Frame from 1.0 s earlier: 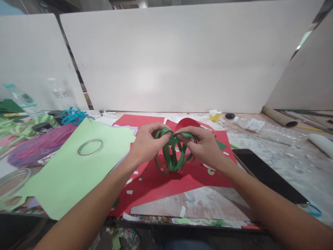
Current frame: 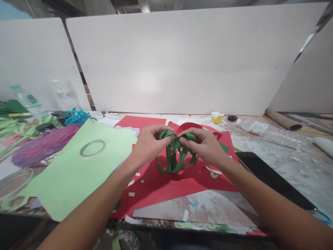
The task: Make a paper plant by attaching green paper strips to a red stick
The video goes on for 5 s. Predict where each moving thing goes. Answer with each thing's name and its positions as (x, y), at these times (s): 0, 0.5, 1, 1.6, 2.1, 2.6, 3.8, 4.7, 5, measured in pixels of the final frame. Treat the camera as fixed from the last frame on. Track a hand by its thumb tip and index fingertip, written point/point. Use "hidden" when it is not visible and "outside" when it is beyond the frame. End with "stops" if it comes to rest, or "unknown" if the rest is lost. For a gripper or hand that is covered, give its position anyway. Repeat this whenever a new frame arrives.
left hand: (173, 137)/(174, 136) (174, 139)/(176, 138) (175, 138)/(175, 134) (175, 136)/(174, 128) (176, 142)/(174, 144) (171, 139)/(174, 138) (175, 142)/(178, 144) (171, 140)/(174, 142) (173, 140)/(175, 142)
right hand: (180, 140)/(179, 142) (179, 139)/(179, 142) (179, 140)/(179, 143) (181, 141)/(180, 140) (183, 136)/(184, 136) (190, 143)/(183, 142) (181, 142)/(180, 142) (179, 145)/(179, 144) (181, 146)/(176, 145)

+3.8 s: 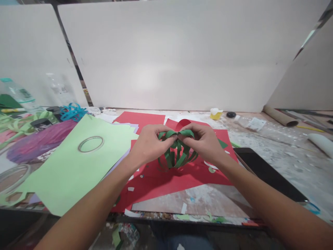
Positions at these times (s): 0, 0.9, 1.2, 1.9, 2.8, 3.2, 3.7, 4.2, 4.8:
green paper-strip plant on a red stick: (176, 148) (175, 148) (176, 148) (178, 149) (181, 151) (181, 150) (182, 152) (184, 152) (183, 150)
right hand: (181, 137)/(180, 137) (178, 140)/(178, 140) (180, 142)/(175, 140) (179, 142)/(182, 142) (181, 141)/(184, 141) (182, 139)/(187, 143) (185, 143)/(195, 145) (185, 142)/(187, 145) (192, 147)/(181, 143)

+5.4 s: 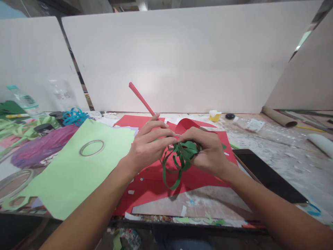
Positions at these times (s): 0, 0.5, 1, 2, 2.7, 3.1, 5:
left hand: (174, 138)/(177, 143) (174, 138)/(176, 135) (174, 137)/(178, 136) (177, 139)/(182, 135) (176, 139)/(180, 137) stops
right hand: (189, 148)/(180, 146) (179, 145)/(180, 146) (176, 143)/(178, 143) (179, 140)/(179, 140) (181, 139)/(181, 137) (179, 137)/(182, 140) (179, 136)/(182, 140)

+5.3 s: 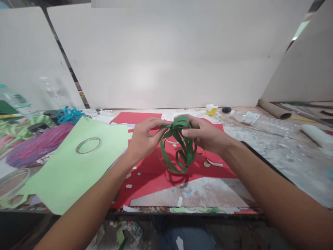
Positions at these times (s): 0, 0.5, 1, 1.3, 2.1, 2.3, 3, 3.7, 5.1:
green paper-strip plant on a red stick: (178, 143) (176, 142) (178, 144) (178, 145) (156, 128) (158, 128) (171, 131) (168, 134) (187, 124)
left hand: (169, 129)/(171, 126) (169, 128)/(172, 125) (166, 133)/(172, 131) (169, 132)/(171, 131) (148, 111)/(153, 113) (156, 111)/(161, 116) (171, 104)/(169, 114) (166, 109)/(164, 112) (168, 141)/(169, 130)
right hand: (179, 133)/(176, 125) (178, 127)/(174, 128) (178, 129)/(175, 133) (179, 129)/(176, 134) (178, 132)/(179, 133) (174, 129)/(174, 127) (174, 131)/(172, 134) (171, 138)/(168, 140) unknown

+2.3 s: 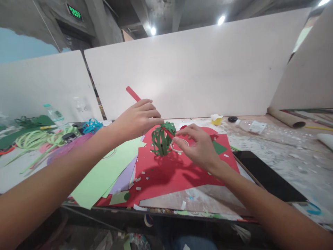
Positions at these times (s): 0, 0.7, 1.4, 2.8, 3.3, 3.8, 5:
green paper-strip plant on a red stick: (163, 138) (174, 140) (172, 142) (188, 134) (187, 134) (187, 135) (183, 140)
left hand: (161, 124)/(165, 128) (173, 119)/(172, 126) (170, 122)/(167, 125) (172, 149)/(173, 139) (166, 144)/(166, 142) (168, 146)/(169, 143) (168, 148)/(171, 148)
right hand: (176, 138)/(176, 137) (178, 140)/(176, 143) (176, 146)/(173, 148) unknown

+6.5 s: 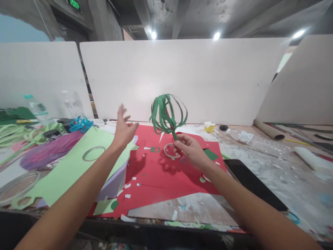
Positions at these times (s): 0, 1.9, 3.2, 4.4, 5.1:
green paper-strip plant on a red stick: (168, 116) (163, 112) (162, 116) (166, 122) (165, 118)
left hand: (146, 123)/(134, 107) (173, 138)/(177, 138) (159, 125)/(156, 121) (171, 136)/(172, 147) (171, 138)/(176, 141)
right hand: (174, 142)/(176, 140) (168, 145)/(170, 153) (173, 145)/(172, 150) (170, 145)/(171, 155) (168, 147)/(168, 157)

